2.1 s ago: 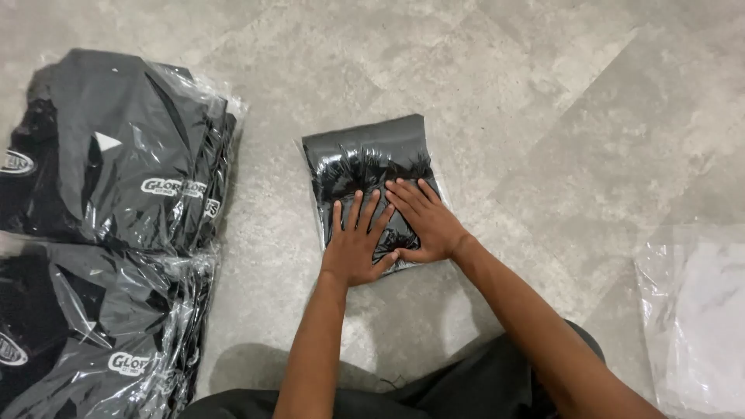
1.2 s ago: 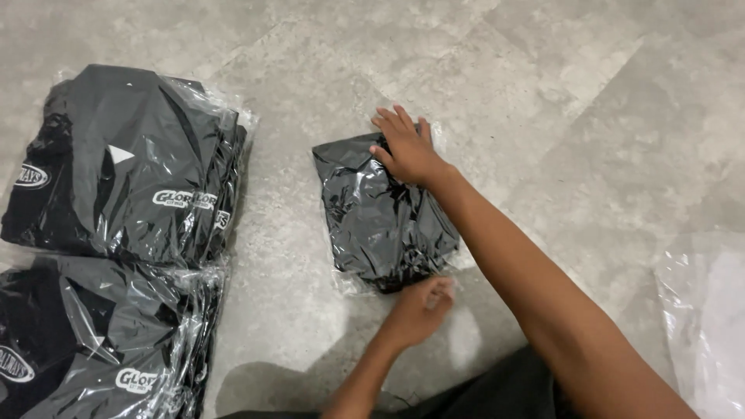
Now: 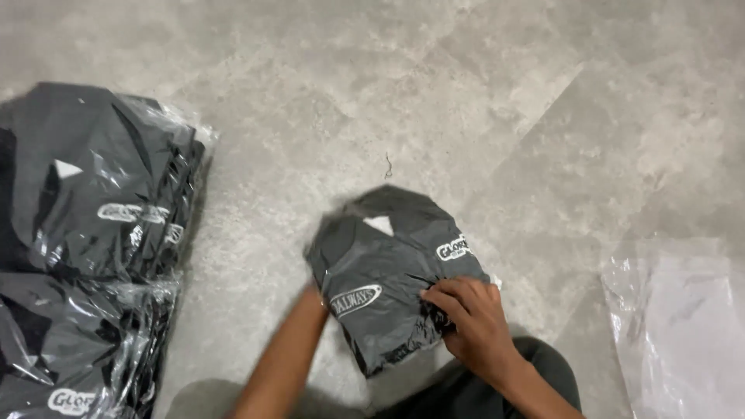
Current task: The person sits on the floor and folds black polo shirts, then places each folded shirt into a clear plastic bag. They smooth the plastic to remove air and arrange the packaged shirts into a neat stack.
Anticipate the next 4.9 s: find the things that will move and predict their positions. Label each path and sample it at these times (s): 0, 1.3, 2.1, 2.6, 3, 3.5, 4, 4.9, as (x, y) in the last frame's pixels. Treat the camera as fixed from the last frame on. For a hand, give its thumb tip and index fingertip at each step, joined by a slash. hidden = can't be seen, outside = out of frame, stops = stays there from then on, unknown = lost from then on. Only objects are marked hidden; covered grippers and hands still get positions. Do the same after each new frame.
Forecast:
black polo shirt packed in clear plastic: (393, 279) (382, 268) (383, 265) (380, 267) (384, 270) (365, 307) (87, 381) outside
left hand: (389, 247)/(391, 219) (380, 256)/(367, 221) (379, 254)/(367, 220) (378, 253)/(366, 220) (343, 273)/(314, 262) (321, 274)/(312, 280) (31, 304)/(55, 311) outside
right hand: (464, 321)/(425, 295) (382, 268)/(384, 225) (381, 268)/(381, 224) (380, 270)/(380, 225) (419, 249)/(446, 239) (393, 281)/(404, 283) (164, 302)/(207, 293) outside

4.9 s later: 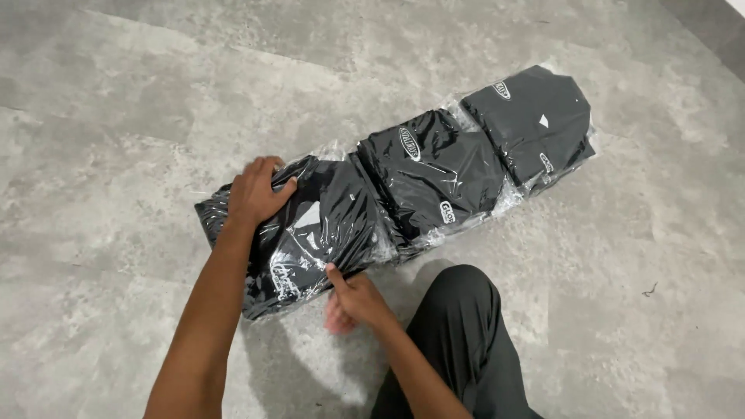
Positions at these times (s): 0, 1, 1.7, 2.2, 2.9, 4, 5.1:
black polo shirt packed in clear plastic: (305, 233) (302, 225) (304, 222) (309, 234) (401, 242) hidden hidden
left hand: (296, 180)/(281, 167) (323, 194)/(336, 167) (324, 194)/(336, 168) (329, 195)/(342, 163) (657, 400)/(698, 386) outside outside
right hand: (323, 267)/(329, 310) (297, 255)/(311, 212) (299, 252)/(312, 212) (354, 248)/(355, 212) outside outside outside

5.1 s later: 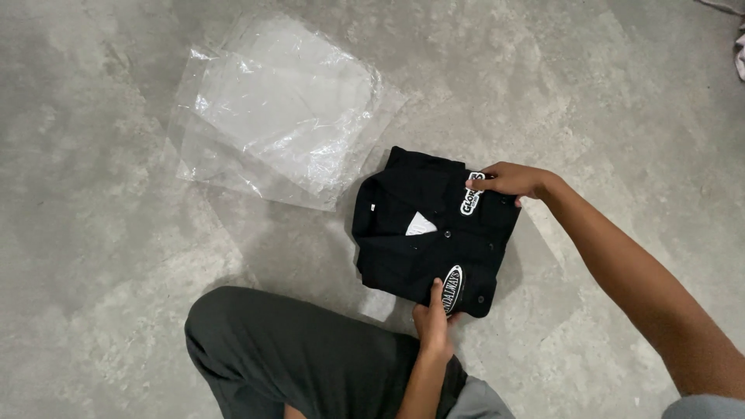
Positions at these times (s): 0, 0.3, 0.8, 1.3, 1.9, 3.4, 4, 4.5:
folded black polo shirt with white logos: (435, 233) (433, 239) (415, 232) (267, 221) outside outside outside outside
clear plastic bag: hidden hidden hidden hidden hidden (268, 131) (277, 126) (148, 202)
left hand: (437, 281)/(434, 287) (422, 285)/(406, 283) (400, 279)/(369, 271) (273, 268)/(224, 256) outside (88, 351)/(28, 342) (247, 218)/(238, 208) (138, 266)/(113, 248)
right hand: (465, 185)/(470, 197) (460, 190)/(463, 199) (437, 186)/(425, 171) (306, 165)/(288, 128) outside (199, 195)/(198, 184) (239, 190)/(236, 177) (99, 244)/(107, 228)

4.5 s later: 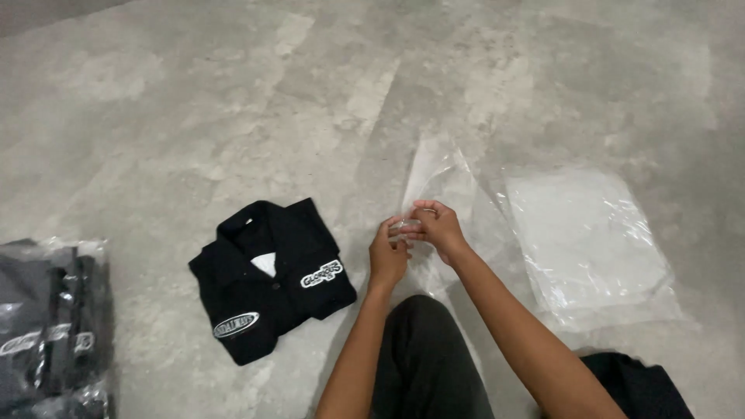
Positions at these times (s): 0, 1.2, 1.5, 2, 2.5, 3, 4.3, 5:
folded black polo shirt with white logos: (271, 279) (271, 279) (271, 279) (272, 269) (281, 274) (350, 252) (353, 228) (357, 240)
clear plastic bag: (452, 215) (229, 335) (205, 344) (200, 349) (206, 336) stops
left hand: (401, 240)/(399, 218) (154, 350)/(143, 330) (207, 329)/(186, 308) (243, 332)/(225, 303) (244, 333)/(230, 300) (221, 321)/(220, 309) (315, 224)/(304, 213) (315, 271)/(322, 267)
right hand: (412, 213)/(414, 206) (275, 270)/(292, 244) (275, 296)/(293, 258) (303, 233)/(337, 218) (305, 257)/(324, 235) (376, 227)/(384, 207) (381, 186)/(384, 172) (416, 229)/(423, 229)

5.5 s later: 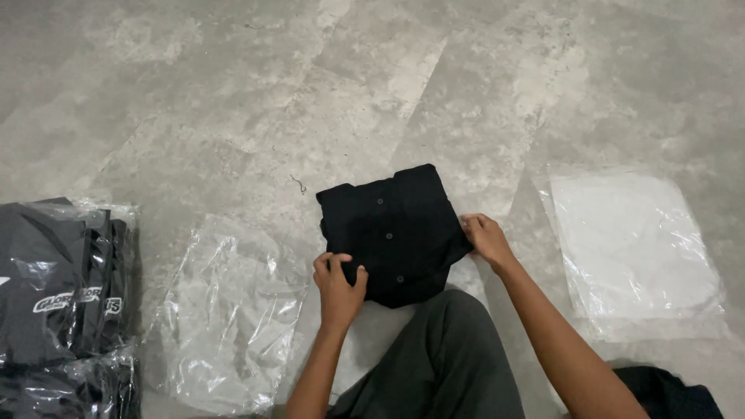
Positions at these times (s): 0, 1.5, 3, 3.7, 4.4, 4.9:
folded black polo shirt with white logos: (390, 235) (387, 228) (375, 225) (358, 245) (330, 266) (318, 264)
clear plastic bag: (231, 314) (231, 314) (251, 245) (245, 239) (220, 224) (205, 226)
left hand: (361, 268)/(351, 260) (394, 219)/(381, 223) (289, 282)/(286, 272) (297, 292)/(295, 287) (265, 254)/(267, 251) (243, 242)/(246, 234)
right hand: (464, 219)/(457, 219) (368, 268)/(393, 219) (370, 249)/(382, 222) (363, 271)/(372, 231) (348, 285)/(331, 240) (337, 283)/(323, 239)

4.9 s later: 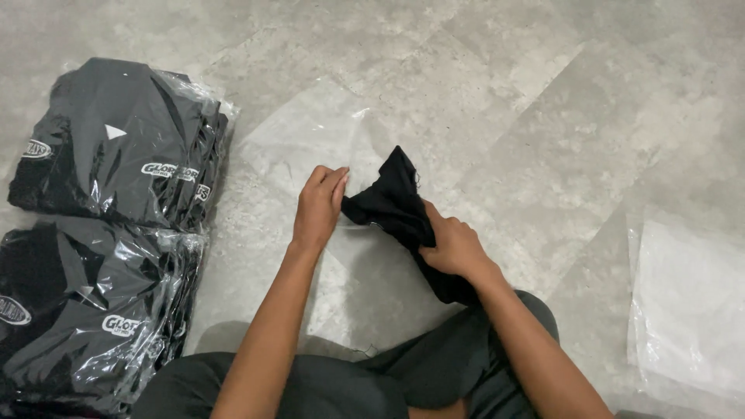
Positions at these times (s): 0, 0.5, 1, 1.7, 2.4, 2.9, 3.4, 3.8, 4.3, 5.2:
folded black polo shirt with white logos: (410, 225) (402, 229) (403, 215) (394, 218) (388, 226) (390, 229) (372, 211) (366, 202) (346, 175) (333, 163)
clear plastic bag: (312, 151) (287, 160) (310, 156) (324, 156) (333, 162) (348, 168) (341, 170) (339, 166) (330, 162) (314, 148)
left hand: (346, 179)/(348, 172) (338, 198)/(341, 189) (350, 209)/(357, 198) (368, 236)/(381, 217) (381, 244)/(362, 235) (375, 253)/(356, 232) (359, 248)/(354, 243) (350, 247)/(357, 251) (381, 260)/(359, 245) (363, 203)/(332, 180)
right hand: (424, 249)/(420, 203) (418, 251)/(404, 205) (415, 234)/(400, 189) (409, 238)/(408, 222) (404, 237)/(409, 230) (403, 242)/(406, 235) (385, 227)/(389, 218) (383, 217)/(387, 207) (359, 193)/(365, 179) (344, 188)/(357, 163)

